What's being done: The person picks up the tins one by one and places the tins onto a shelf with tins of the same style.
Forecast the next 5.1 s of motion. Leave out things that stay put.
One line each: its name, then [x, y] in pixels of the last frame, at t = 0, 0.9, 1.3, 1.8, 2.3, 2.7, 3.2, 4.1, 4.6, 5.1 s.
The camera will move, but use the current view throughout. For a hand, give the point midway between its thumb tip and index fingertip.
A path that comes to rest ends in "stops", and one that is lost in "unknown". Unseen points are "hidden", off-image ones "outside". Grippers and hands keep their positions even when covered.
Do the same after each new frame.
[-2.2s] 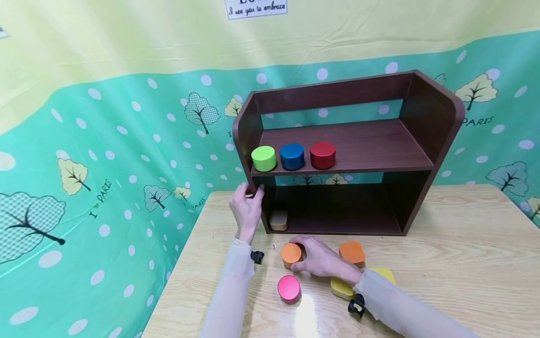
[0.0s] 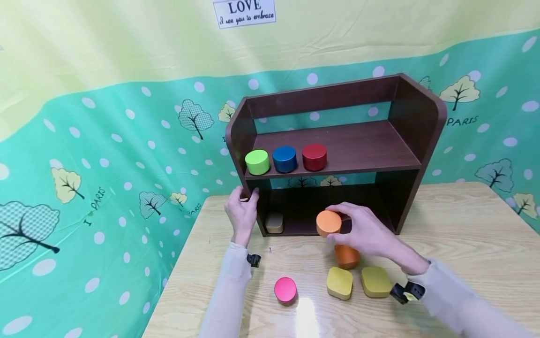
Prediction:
round orange tin: [328, 223] [341, 196] [351, 172] [351, 158] [347, 155] stops
right hand: [324, 225] [337, 195] [346, 173] [347, 157] [344, 153] [343, 152] [343, 153] [352, 153] [361, 160] [364, 175]

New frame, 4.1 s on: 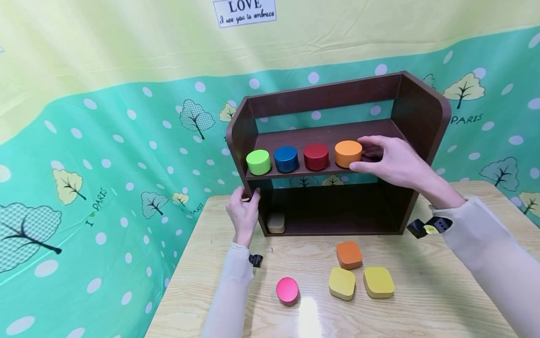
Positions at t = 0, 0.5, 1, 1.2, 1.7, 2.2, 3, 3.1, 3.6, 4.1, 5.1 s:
right hand: [354, 153] [363, 160] [366, 175] [362, 184] [349, 207] [335, 234] [310, 268] [309, 271] [302, 286] [297, 292] [290, 294]

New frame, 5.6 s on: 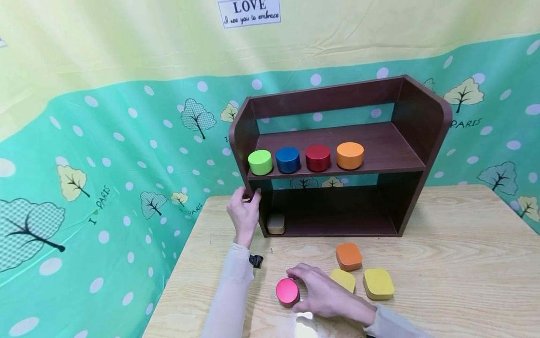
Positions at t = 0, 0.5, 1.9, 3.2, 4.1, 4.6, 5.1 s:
round pinkish-red metallic tin: [288, 292] [287, 293] [288, 291] [313, 273] [335, 259] [349, 248] [365, 229]
right hand: [287, 295] [283, 298] [282, 299] [306, 277] [328, 262] [341, 250] [357, 230]

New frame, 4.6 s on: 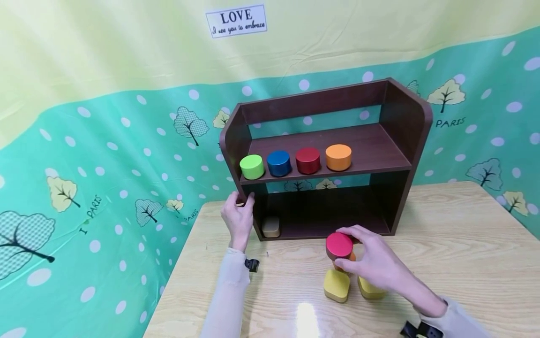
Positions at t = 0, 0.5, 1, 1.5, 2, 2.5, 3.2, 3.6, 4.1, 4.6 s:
round pinkish-red metallic tin: [339, 247] [354, 228] [365, 208] [371, 188] [375, 175] [374, 165] [373, 159] [373, 156] stops
right hand: [332, 250] [347, 230] [359, 209] [368, 187] [373, 173] [371, 164] [373, 157] [372, 154] [373, 151] [373, 149]

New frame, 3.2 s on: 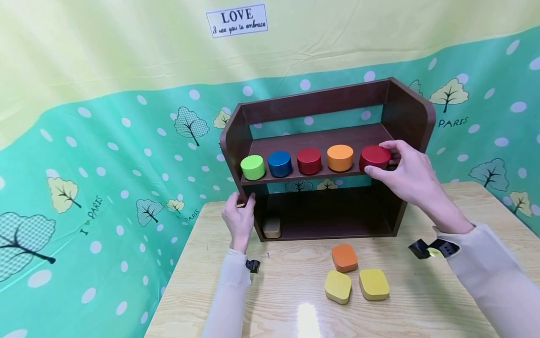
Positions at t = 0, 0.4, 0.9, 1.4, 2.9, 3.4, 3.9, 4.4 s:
right hand: [375, 157] [374, 154] [374, 151] [375, 149] [382, 156] [389, 167] [395, 186] [393, 217]

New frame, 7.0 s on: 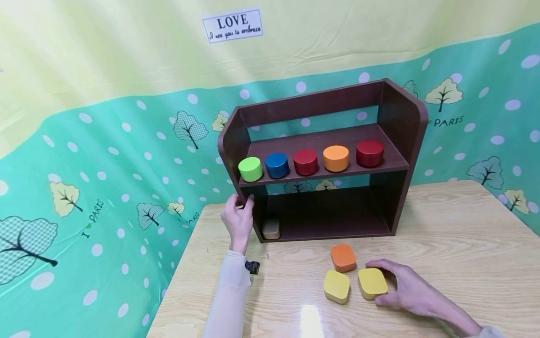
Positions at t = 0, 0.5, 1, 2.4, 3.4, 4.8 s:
yellow rounded-square tin: [372, 283] [372, 282] [372, 278] [331, 250] [303, 234] [298, 232]
right hand: [369, 287] [369, 287] [367, 281] [326, 252] [301, 236] [297, 234]

